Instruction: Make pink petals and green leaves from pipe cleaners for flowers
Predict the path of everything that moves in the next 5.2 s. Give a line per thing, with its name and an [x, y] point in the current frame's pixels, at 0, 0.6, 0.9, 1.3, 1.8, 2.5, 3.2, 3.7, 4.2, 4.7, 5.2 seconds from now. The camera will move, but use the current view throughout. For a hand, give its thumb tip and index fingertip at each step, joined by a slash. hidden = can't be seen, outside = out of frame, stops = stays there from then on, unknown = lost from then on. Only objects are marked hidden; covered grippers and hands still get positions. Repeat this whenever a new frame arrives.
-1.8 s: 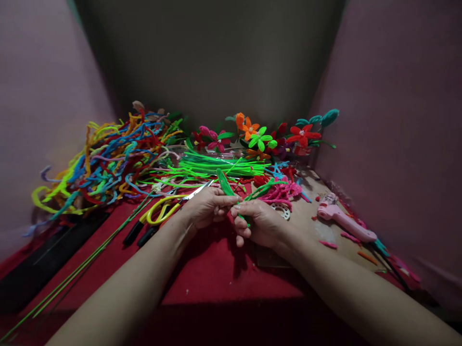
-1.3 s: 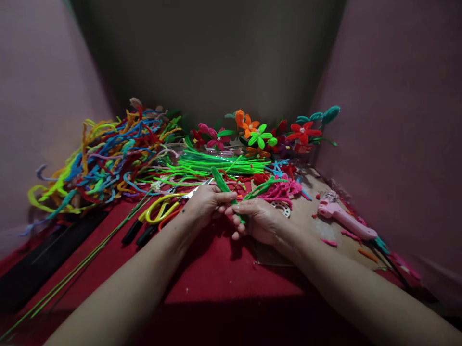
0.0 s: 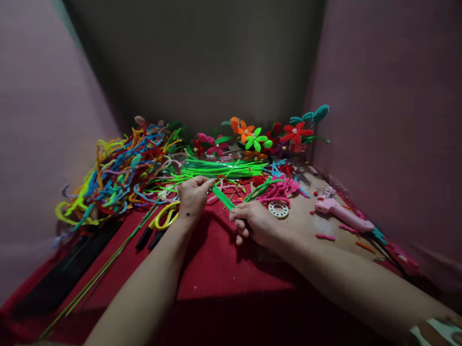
green pipe cleaner leaf: [224, 199] [225, 187] [225, 191] [223, 196] [236, 216] [235, 207] [231, 209] [230, 203] [218, 211] [231, 210] [242, 207]
left hand: [216, 180]/[212, 185] [242, 192]/[232, 204] [235, 186]/[233, 194] [207, 173]/[208, 177] [235, 211]/[240, 213] [233, 214]/[224, 223] [236, 214]/[230, 223] [234, 209]/[228, 218] [230, 206]/[227, 216] [235, 214]/[229, 223] [238, 213]/[237, 220]
right hand: [229, 210]/[232, 216] [233, 205]/[232, 212] [231, 207]/[232, 215] [232, 210]/[232, 215] [237, 216]/[236, 224] [242, 181]/[238, 200] [234, 210]/[233, 211] [243, 192]/[238, 189] [235, 200]/[237, 204] [232, 205]/[234, 209] [242, 208]/[243, 206]

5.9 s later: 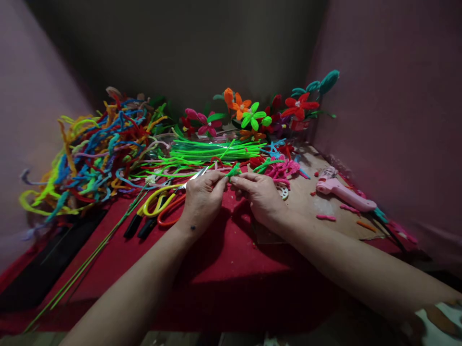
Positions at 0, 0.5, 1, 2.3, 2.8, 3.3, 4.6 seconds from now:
green pipe cleaner leaf: [231, 174] [236, 181] [240, 187] [215, 202] [233, 185] [234, 191] [210, 166]
left hand: [228, 178]/[232, 180] [227, 191]/[229, 200] [232, 191]/[235, 198] [231, 184]/[232, 187] [234, 189]/[235, 197] [225, 194]/[227, 203] [231, 176]/[218, 190]
right hand: [233, 178]/[234, 185] [235, 189]/[234, 195] [241, 193]/[244, 191] [233, 171]/[236, 173] [234, 183]/[239, 182] [240, 191]/[232, 186] [227, 187]/[229, 193]

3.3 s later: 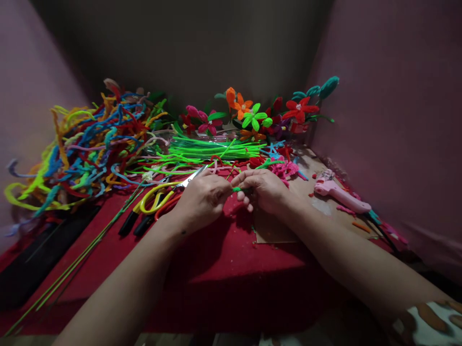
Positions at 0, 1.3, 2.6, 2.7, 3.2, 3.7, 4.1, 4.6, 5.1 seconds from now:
green pipe cleaner leaf: [235, 189] [213, 163] [224, 177] [226, 179] [221, 183] [230, 167] [229, 164] [254, 159] [252, 162]
left hand: [227, 193]/[228, 202] [233, 174]/[220, 187] [227, 167]/[216, 179] [224, 166]/[212, 179] [216, 161]/[213, 171] [232, 177]/[226, 184] [236, 179]/[229, 185] [252, 171]/[247, 173] [250, 176]/[248, 172]
right hand: [241, 189]/[234, 184] [229, 185]/[231, 191] [228, 190]/[234, 199] [228, 191]/[232, 200] [225, 196]/[228, 205] [229, 183]/[232, 193] [226, 188]/[230, 200] [211, 225]/[221, 233] [210, 227]/[217, 234]

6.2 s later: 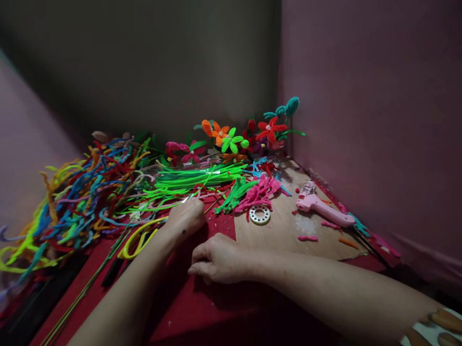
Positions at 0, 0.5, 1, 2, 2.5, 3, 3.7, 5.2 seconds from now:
short green stem wire: [210, 207] [200, 197] [196, 211] [202, 212] [210, 208] [209, 210] [210, 212] hidden
bundle of cream flower stamens: [135, 216] hidden hidden hidden hidden hidden [115, 191] [214, 215]
left hand: [200, 215]/[200, 219] [185, 204]/[189, 201] [194, 199]/[191, 208] [153, 194]/[154, 196] unknown
right hand: [190, 273]/[196, 277] [196, 243]/[196, 249] [198, 229]/[198, 227] [205, 221]/[208, 230] [210, 218]/[211, 207] [209, 221]/[210, 209] [208, 221]/[211, 209] [204, 214]/[204, 222]

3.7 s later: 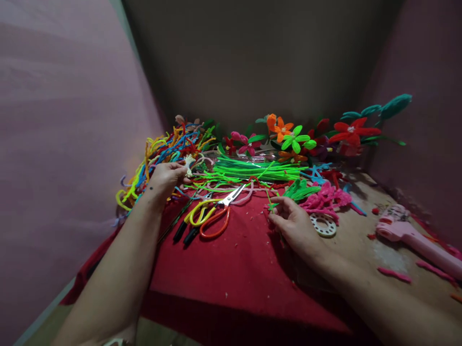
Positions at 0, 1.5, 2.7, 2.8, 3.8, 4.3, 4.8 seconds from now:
bundle of cream flower stamens: [189, 165] [281, 208] [282, 208] [283, 208] [280, 205] [283, 204] [285, 206]
single cream flower stamen: hidden hidden [258, 189] [250, 190] [262, 218] stops
single cream flower stamen: hidden hidden hidden hidden [271, 191] [263, 214] [263, 214]
single cream flower stamen: hidden hidden hidden hidden hidden [269, 192] [255, 186]
left hand: [189, 170]/[187, 172] [270, 191]/[268, 194] [255, 182]/[252, 184] [253, 184]/[250, 185] [267, 190]/[264, 194] [264, 186]/[260, 189] [252, 179]/[248, 181]
right hand: [269, 213]/[269, 201] [273, 204]/[269, 212] [273, 205]/[270, 212] [275, 204]/[271, 211] [272, 205]/[267, 212] [272, 201]/[264, 205] [277, 202]/[270, 207]

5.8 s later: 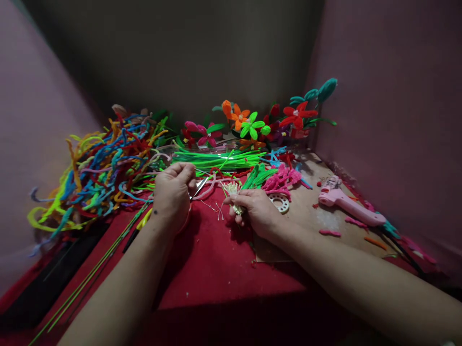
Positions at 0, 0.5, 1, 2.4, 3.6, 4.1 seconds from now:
bundle of cream flower stamens: [235, 198] [235, 195] [234, 196] [243, 190] [235, 197] [240, 193]
left hand: [205, 171]/[201, 176] [220, 187]/[221, 185] [215, 176]/[214, 183] [215, 199]/[210, 204] [212, 173]/[208, 180] [218, 190]/[215, 196]
right hand: [230, 197]/[225, 202] [230, 195]/[226, 200] [230, 197]/[225, 202] [239, 190]/[235, 193] [232, 197]/[227, 203] [236, 193]/[233, 197]

